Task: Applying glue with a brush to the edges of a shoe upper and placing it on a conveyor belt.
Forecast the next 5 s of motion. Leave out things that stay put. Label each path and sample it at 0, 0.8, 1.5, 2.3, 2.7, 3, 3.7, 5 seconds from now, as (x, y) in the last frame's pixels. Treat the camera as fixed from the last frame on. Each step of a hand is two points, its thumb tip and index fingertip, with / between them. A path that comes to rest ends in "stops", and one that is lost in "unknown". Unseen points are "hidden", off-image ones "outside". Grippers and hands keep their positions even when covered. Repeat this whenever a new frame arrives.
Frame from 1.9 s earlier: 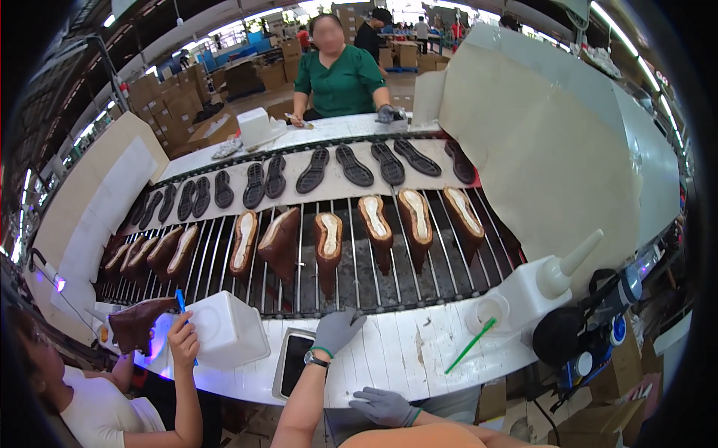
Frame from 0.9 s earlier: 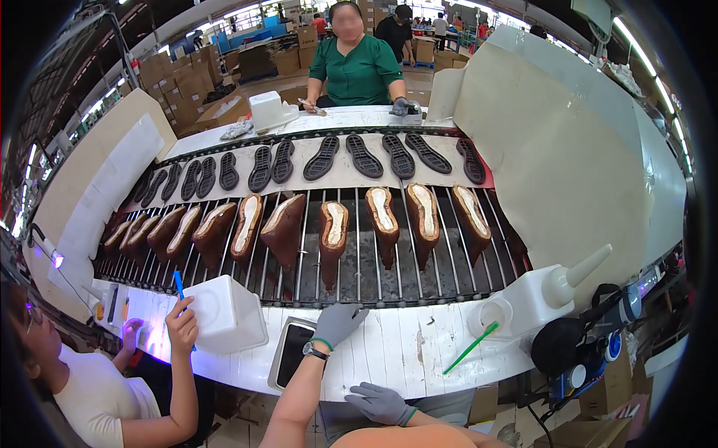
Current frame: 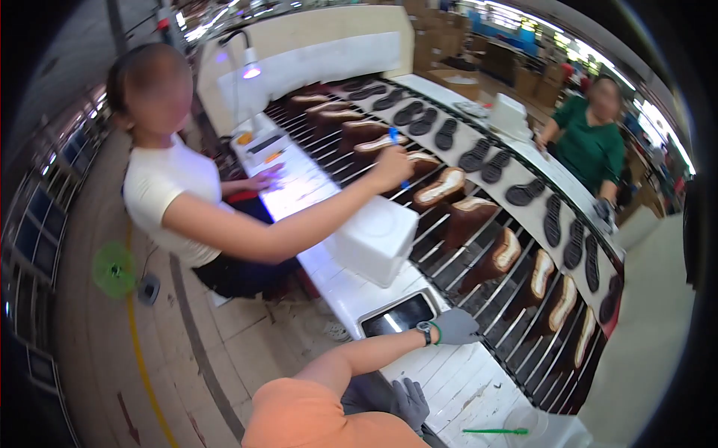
left hand: (473, 337)/(463, 330) (470, 333)/(460, 327) (470, 334)/(461, 326) (468, 335)/(460, 327) (466, 333)/(460, 325) (531, 314)/(532, 233) (496, 313)/(494, 310) (466, 325)/(461, 316)

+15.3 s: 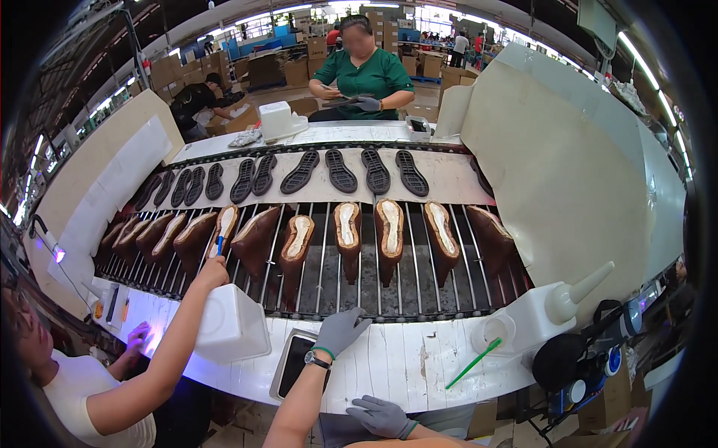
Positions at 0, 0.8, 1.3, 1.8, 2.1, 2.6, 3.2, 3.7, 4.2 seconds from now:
brown leather boot upper: (389, 234) (389, 234) (389, 234) (385, 232) (390, 229) (380, 234) (396, 329) (352, 385) (361, 392)
green glue brush: (473, 363) (473, 363) (473, 363) (473, 363) (473, 363) (473, 363) (473, 363) (473, 363) (506, 346)
left hand: (369, 321)/(361, 314) (371, 321)/(362, 314) (372, 320)/(364, 315) (374, 321)/(363, 319) (376, 321)/(367, 317) (373, 319)/(364, 313) (361, 322)/(372, 305) (369, 392)/(344, 374) (367, 411)/(344, 392)
right hand: (361, 417)/(349, 409) (364, 416)/(351, 408) (367, 413)/(355, 404) (375, 253)/(405, 233) (377, 249)/(411, 225) (374, 263)/(401, 235) (436, 328)/(453, 292) (467, 372)/(469, 364) (504, 354)/(504, 344)

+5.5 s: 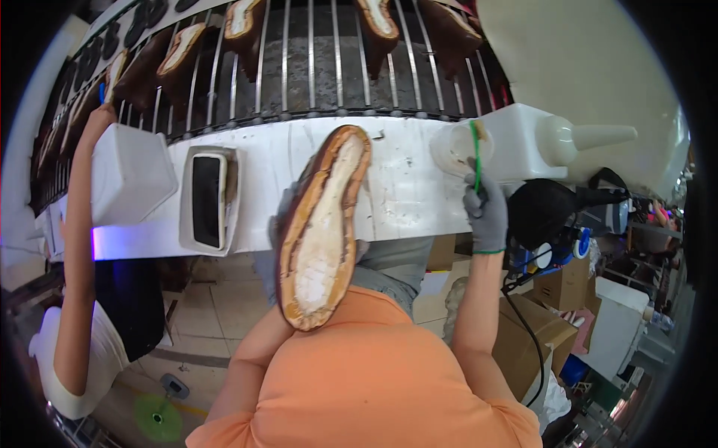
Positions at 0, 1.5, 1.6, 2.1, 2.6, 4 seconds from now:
brown leather boot upper: (323, 227) (352, 219) (355, 220) (355, 220) (351, 221) (346, 232)
green glue brush: (478, 166) (386, 189) (391, 177) (397, 186) (394, 188) (363, 291)
left hand: (327, 246)/(297, 225) (371, 229)/(334, 221) (371, 230)/(340, 220) (372, 230)/(339, 218) (385, 234)/(332, 214) (365, 262)/(367, 187)
right hand: (481, 174)/(470, 162) (413, 206)/(410, 191) (415, 192)/(412, 179) (417, 196)/(412, 186) (415, 201)/(411, 194) (405, 270)/(401, 249)

